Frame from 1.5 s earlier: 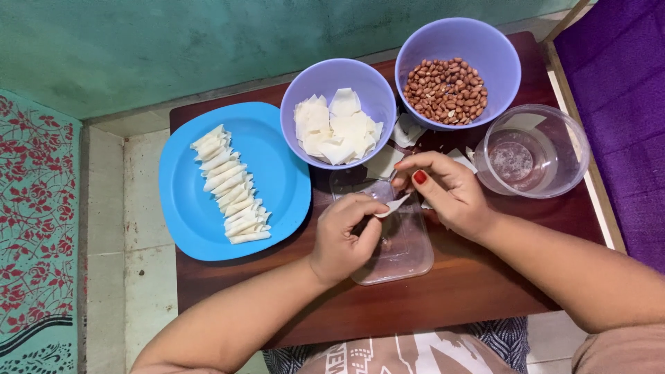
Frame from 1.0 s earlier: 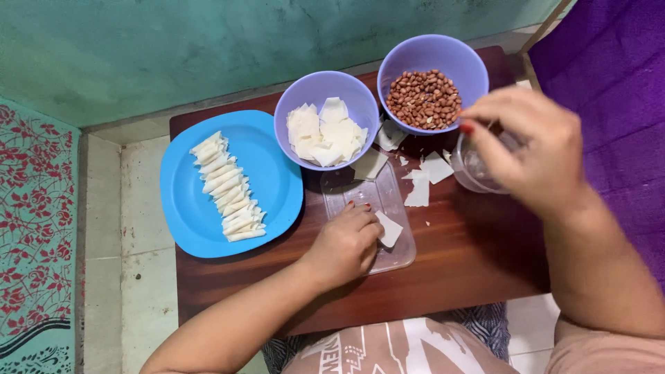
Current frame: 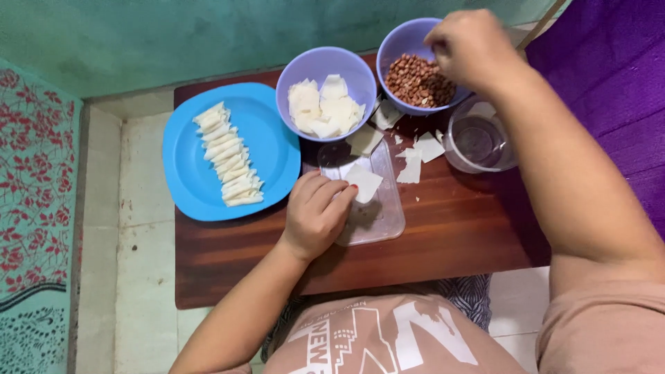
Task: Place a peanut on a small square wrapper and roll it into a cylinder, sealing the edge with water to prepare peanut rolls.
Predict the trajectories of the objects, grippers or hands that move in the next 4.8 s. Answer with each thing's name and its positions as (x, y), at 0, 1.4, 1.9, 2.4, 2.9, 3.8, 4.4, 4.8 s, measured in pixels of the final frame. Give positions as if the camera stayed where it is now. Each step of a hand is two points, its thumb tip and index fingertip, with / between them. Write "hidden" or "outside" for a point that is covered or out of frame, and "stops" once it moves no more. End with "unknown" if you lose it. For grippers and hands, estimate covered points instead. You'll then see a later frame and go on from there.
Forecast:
small white square wrapper: (363, 183) (354, 170) (352, 172) (353, 175) stops
left hand: (347, 188)/(350, 191) (363, 198)/(352, 198) (364, 194)/(361, 196) (365, 190)/(360, 193) (357, 186)/(355, 185) (360, 195)/(359, 193) stops
right hand: (440, 48)/(427, 43) (364, 189)/(354, 181) (370, 186)/(354, 173) (369, 186)/(351, 170) (369, 190)/(344, 161) (367, 188)/(346, 168) stops

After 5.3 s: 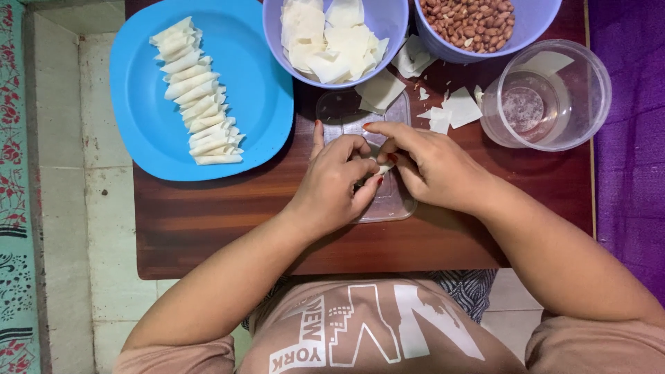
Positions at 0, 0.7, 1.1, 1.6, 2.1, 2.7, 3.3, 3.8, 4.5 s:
small white square wrapper: (382, 167) (379, 166) (374, 155) (383, 162) (380, 164) (382, 164) (380, 166) (381, 163) (377, 155)
left hand: (378, 178)/(375, 172) (375, 171)/(372, 171) (373, 170)/(372, 168) (374, 177)/(371, 172) (368, 173)/(366, 168) (377, 171)/(372, 169) (374, 176)/(369, 170) (374, 168)/(369, 166) (375, 164)/(370, 162)
right hand: (398, 159)/(365, 129) (391, 163)/(364, 134) (383, 167)/(362, 137) (398, 155)/(367, 134) (393, 160)/(370, 132) (394, 158)/(371, 127) (397, 156)/(371, 123) (396, 158)/(372, 125) (389, 163)/(368, 125)

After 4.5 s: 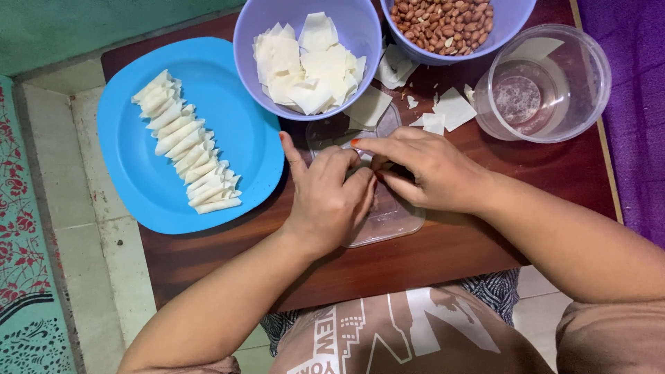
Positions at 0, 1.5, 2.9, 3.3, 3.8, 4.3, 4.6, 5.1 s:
small white square wrapper: (371, 166) (371, 168) (380, 181) (383, 164) (378, 165) (381, 166) (366, 159) (180, 101)
left hand: (371, 176)/(365, 173) (368, 171)/(363, 169) (369, 177)/(373, 185) (375, 182)/(382, 174) (371, 174)/(375, 161) (379, 176)/(380, 168) (355, 169)/(357, 166) (169, 106)/(170, 101)
right hand: (385, 172)/(357, 139) (383, 168)/(355, 140) (380, 176)/(373, 176) (377, 167)/(377, 165) (385, 155)/(371, 160) (379, 166)/(371, 164) (383, 167)/(376, 150) (386, 163)/(379, 150)

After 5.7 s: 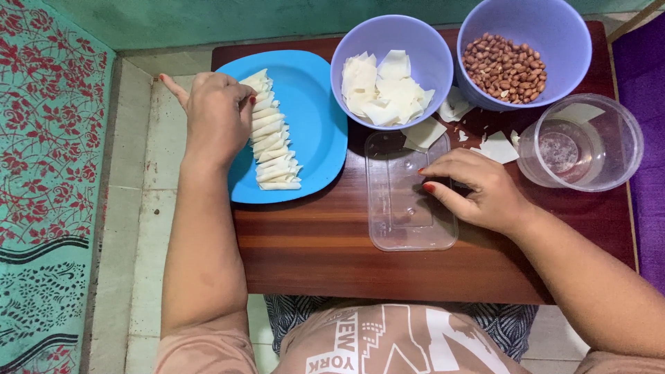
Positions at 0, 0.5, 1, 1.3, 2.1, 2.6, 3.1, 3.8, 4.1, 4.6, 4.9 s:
small white square wrapper: hidden hidden hidden hidden hidden hidden (393, 231) (399, 228) (395, 215) (391, 209) (393, 207)
left hand: (249, 98)/(254, 93) (248, 98)/(255, 93) (252, 82)/(245, 54) (285, 101)/(254, 62) (304, 95)/(287, 58) (375, 102)/(373, 117) (384, 222)/(387, 218) (392, 232)/(393, 232) (382, 232)/(383, 222) (385, 243)/(373, 222) (388, 242)/(394, 214)
right hand: (423, 182)/(420, 175) (423, 185)/(420, 178) (428, 187)/(422, 182) (425, 190)/(421, 185) (426, 187)/(420, 185) (436, 188)/(432, 186) (418, 253)/(405, 241) (407, 224)/(399, 218) (405, 207)/(395, 209) (401, 203)/(396, 207) (397, 199)/(396, 197)

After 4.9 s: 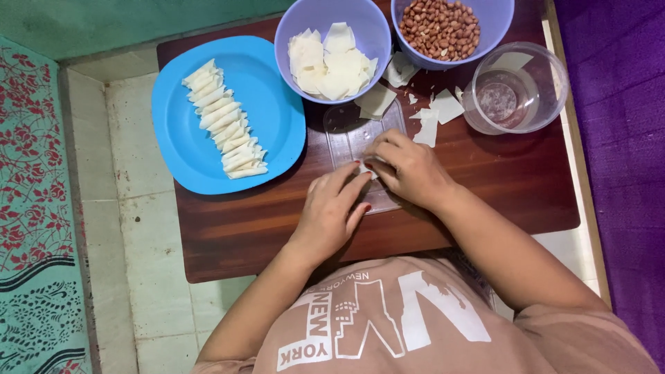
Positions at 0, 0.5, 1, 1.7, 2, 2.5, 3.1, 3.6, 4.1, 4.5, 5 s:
left hand: (367, 205)/(369, 175) (365, 205)/(370, 172) (366, 205)/(369, 168) (368, 204)/(367, 177) (370, 209)/(367, 181) (371, 211)/(368, 185) (367, 199)/(368, 186) (366, 198)/(369, 187) (367, 199)/(370, 183) (366, 202)/(367, 167) (364, 199)/(364, 162)
right hand: (370, 161)/(369, 158) (388, 168)/(377, 163) (377, 177)/(374, 163) (384, 187)/(375, 166) (386, 197)/(377, 179) (471, 61)/(462, 48) (441, 57)/(427, 51) (433, 59)/(420, 49) (430, 58)/(419, 49) (433, 43)/(428, 37) (375, 184)/(377, 182)

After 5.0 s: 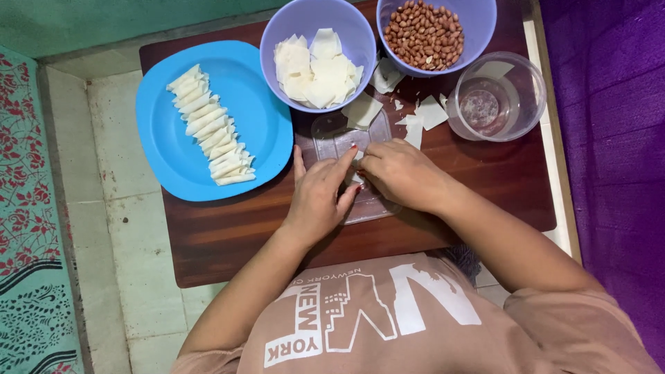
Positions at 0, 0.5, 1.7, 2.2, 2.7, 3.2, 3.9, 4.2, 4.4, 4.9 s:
left hand: (355, 188)/(355, 150) (353, 183)/(358, 154) (351, 177)/(360, 155) (356, 178)/(356, 171) stops

